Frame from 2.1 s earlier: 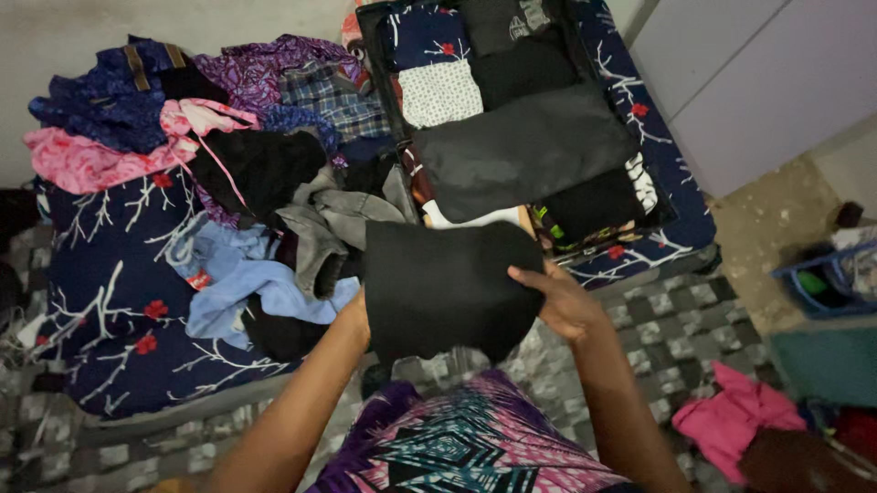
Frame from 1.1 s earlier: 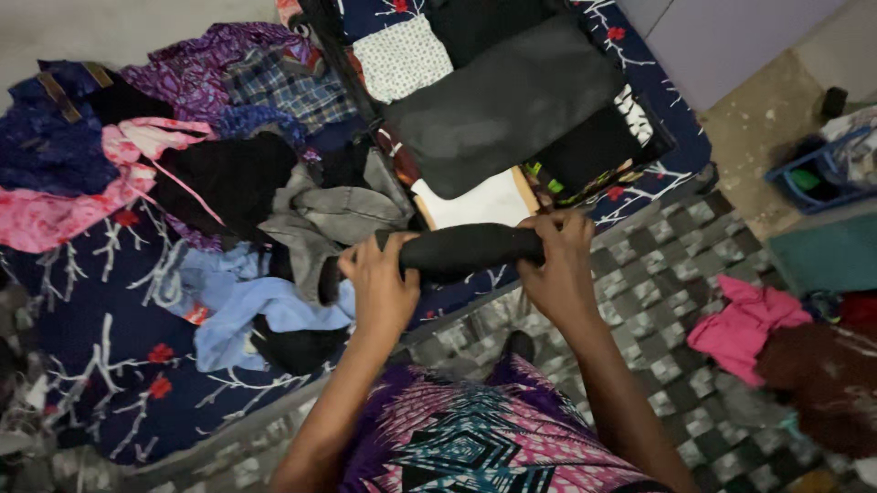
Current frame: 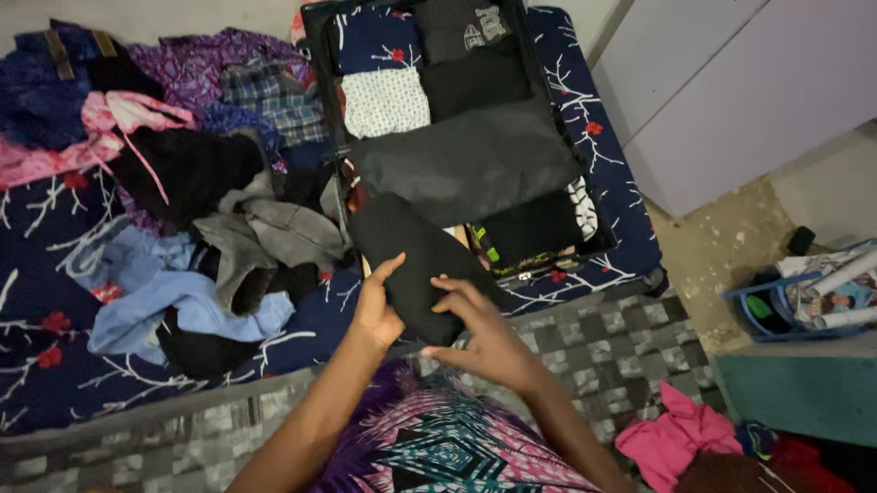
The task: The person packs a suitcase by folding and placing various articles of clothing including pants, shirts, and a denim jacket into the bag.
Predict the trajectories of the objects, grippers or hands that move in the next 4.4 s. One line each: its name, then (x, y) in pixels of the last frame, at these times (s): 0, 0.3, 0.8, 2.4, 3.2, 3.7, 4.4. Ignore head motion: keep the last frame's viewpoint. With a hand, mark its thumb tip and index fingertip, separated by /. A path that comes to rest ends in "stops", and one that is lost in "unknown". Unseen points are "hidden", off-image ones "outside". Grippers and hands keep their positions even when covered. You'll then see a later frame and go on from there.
folded black garment: (418, 267) (429, 226) (452, 269) (472, 23) stops
left hand: (400, 252)/(420, 251) (414, 209)/(423, 198) (423, 217)/(428, 211) (441, 142)/(433, 144) (474, 81)/(450, 67) (438, 176)/(419, 129) (422, 166)/(411, 91)
right hand: (430, 349)/(440, 312) (473, 226)/(486, 216) (496, 251)/(474, 247) (523, 133)/(527, 131) (431, 139)/(465, 110) (403, 175)/(454, 127) (340, 324)/(388, 286)

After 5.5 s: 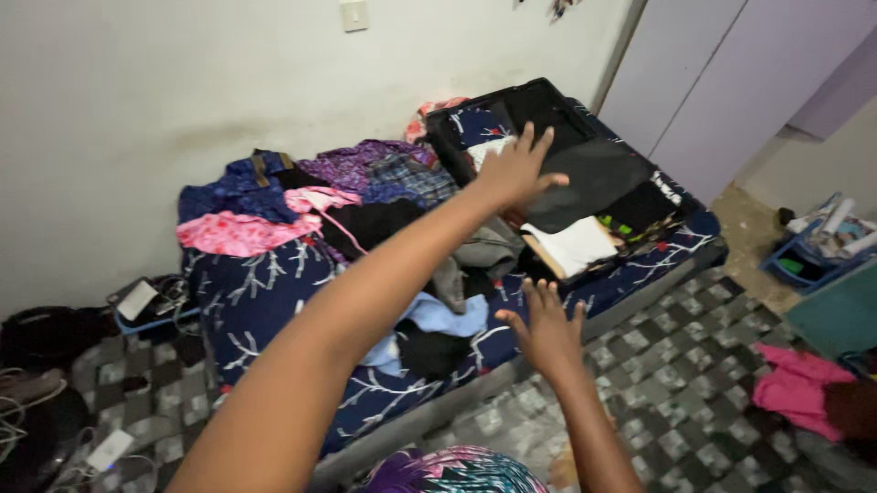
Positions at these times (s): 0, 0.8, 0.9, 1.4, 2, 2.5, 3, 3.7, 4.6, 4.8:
grey denim jogger pants: (482, 255) (482, 255) (482, 255) (482, 255) (482, 255) (455, 251) (454, 276) (404, 257) (412, 247) (426, 235)
left hand: (563, 184)/(548, 132) (432, 280)/(419, 228) (428, 248)/(414, 197) (423, 326)/(423, 285) (463, 251)/(460, 223) (446, 325)/(440, 317) (434, 347)/(425, 346) (383, 251)/(410, 255) (373, 296)/(381, 279) (365, 278)/(377, 267)
right hand: (502, 316)/(533, 279) (421, 346)/(447, 307) (409, 379)/(437, 345) (431, 294)/(455, 254) (449, 313)/(463, 287) (469, 251)/(470, 231) (489, 282)/(478, 277) (414, 281)/(411, 268) (479, 212)/(476, 212) (487, 190)/(493, 175)

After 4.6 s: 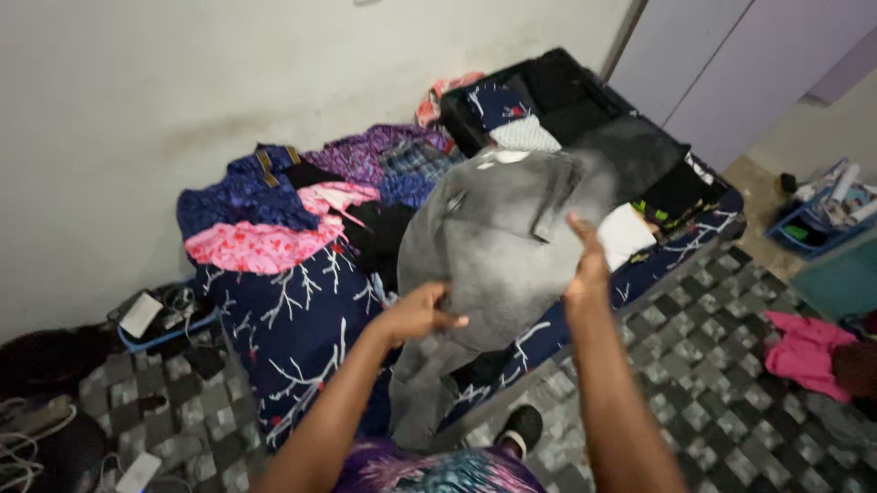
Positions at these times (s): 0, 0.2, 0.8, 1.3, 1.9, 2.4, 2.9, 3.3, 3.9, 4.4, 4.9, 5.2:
grey denim jogger pants: (493, 260) (517, 249) (567, 259) (713, 264) (766, 260) (753, 247) (666, 255) (548, 283) (576, 294) (689, 326) (803, 324) (860, 291)
left hand: (468, 324)/(465, 300) (458, 305)/(462, 288) (543, 146)/(528, 120) (729, 146)/(715, 125) (796, 133)/(814, 80) (729, 161)/(708, 123) (691, 95)/(673, 82) (583, 106)/(605, 63) (580, 114)/(592, 123) (732, 184)/(768, 127) outside outside
right hand: (573, 219)/(565, 218) (598, 199)/(598, 180) (638, 234)/(636, 178) outside/(874, 82) outside outside (834, 121)/outside (640, 207)/(656, 161) (627, 233)/(673, 208) (798, 226)/(831, 205) outside outside

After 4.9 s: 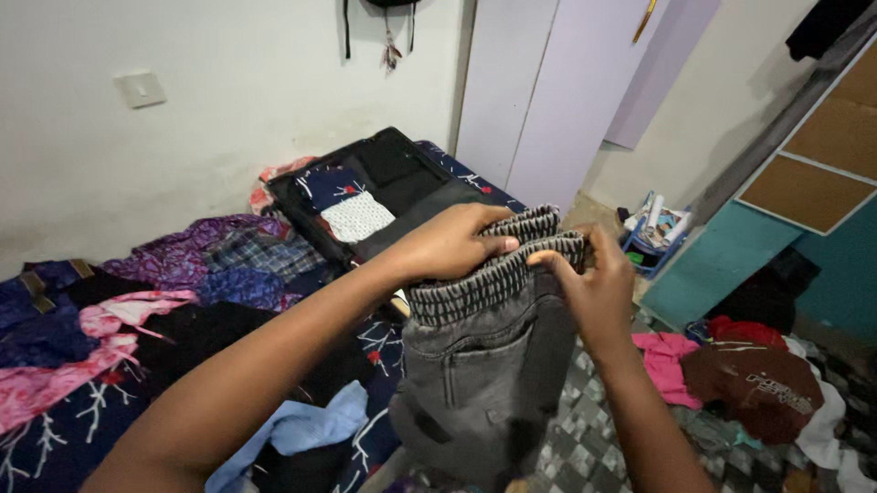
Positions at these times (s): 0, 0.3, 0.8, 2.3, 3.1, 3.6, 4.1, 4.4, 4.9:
grey denim jogger pants: (482, 383) (512, 352) (530, 310) (460, 284) (463, 277) (414, 302) (426, 294) stops
left hand: (515, 245)/(514, 223) (559, 212)/(556, 200) (604, 188)/(593, 158) (410, 150)/(415, 166) (391, 273)/(392, 281) (284, 312)/(283, 317) (398, 272)/(410, 275) (442, 183)/(470, 189) (468, 237)/(486, 246)
right hand: (540, 255)/(575, 239) (607, 218)/(622, 212) (620, 121)/(615, 116) (565, 222)/(564, 220) (496, 287)/(491, 282) (470, 290)/(473, 287) (510, 212)/(488, 225) (549, 216)/(515, 222) (572, 172)/(546, 179)

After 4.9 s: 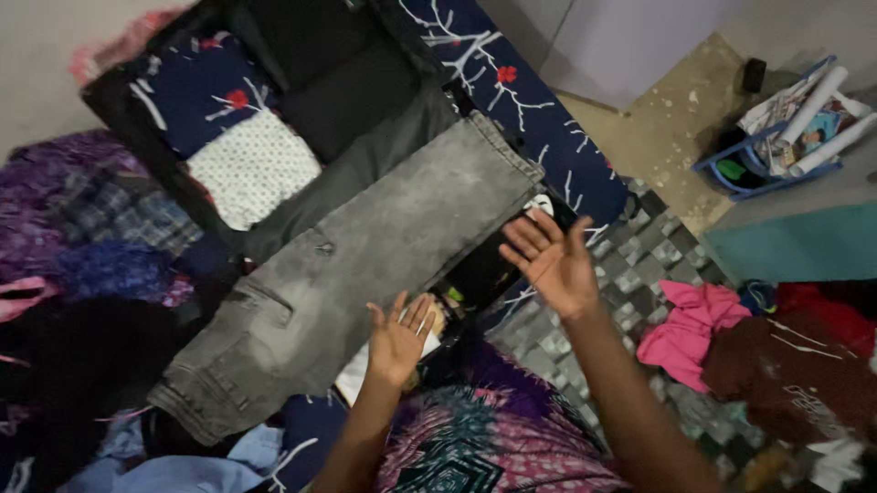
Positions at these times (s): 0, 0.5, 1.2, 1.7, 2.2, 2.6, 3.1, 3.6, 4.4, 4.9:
grey denim jogger pants: (356, 267) (364, 263) (365, 269) (370, 282) (362, 284) (350, 286) (359, 223) (419, 216) (383, 270) (380, 269)
left hand: (367, 304)/(408, 290) (442, 252)/(454, 250) (414, 271)/(430, 273) (413, 291)/(427, 291) (418, 318)/(423, 318) (389, 346)/(367, 339) (335, 375)/(291, 360) (393, 334)/(365, 308) (277, 370)/(308, 343) (324, 327)/(328, 321)
right hand: (585, 221)/(531, 212) (536, 178)/(533, 182) (532, 184)/(533, 190) (537, 192)/(546, 192) (513, 187)/(535, 181) (504, 177)/(510, 175) (427, 165)/(439, 157) (608, 62)/(609, 60) (311, 371)/(303, 348) (313, 391)/(302, 369)

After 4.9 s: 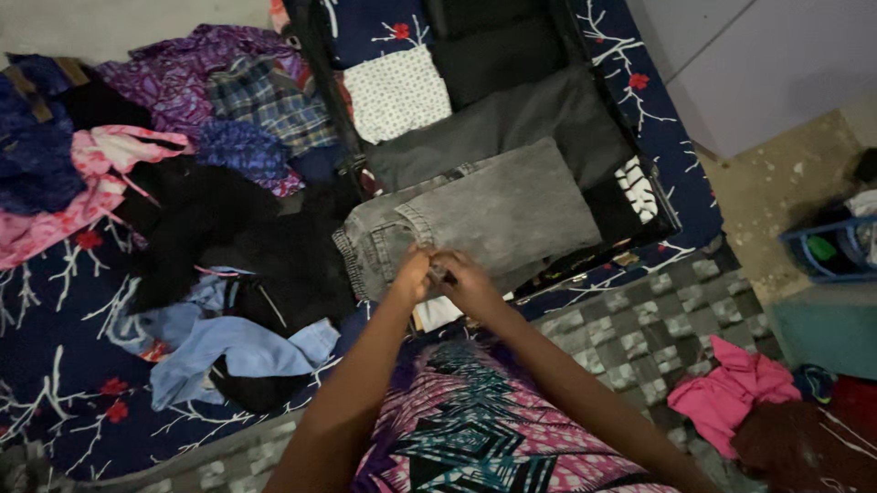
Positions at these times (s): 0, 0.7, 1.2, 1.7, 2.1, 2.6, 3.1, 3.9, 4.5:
grey denim jogger pants: (473, 226) (492, 224) (500, 221) (484, 221) (437, 232) (437, 236) (432, 235) (428, 256) (447, 255)
left hand: (434, 247)/(436, 244) (559, 195)/(554, 198) (531, 213)/(515, 216) (417, 237)/(399, 218) (348, 264)/(339, 250) (354, 253)/(347, 257) (348, 243)/(354, 253) (352, 283)/(355, 284) (428, 293)/(372, 278)
right hand: (441, 282)/(439, 259) (606, 220)/(607, 219) (615, 218)/(596, 220) (573, 226)/(559, 222) (502, 255)/(494, 253) (486, 271)/(485, 277) (476, 282)/(477, 281) (472, 252)/(472, 253) (450, 239)/(442, 247)

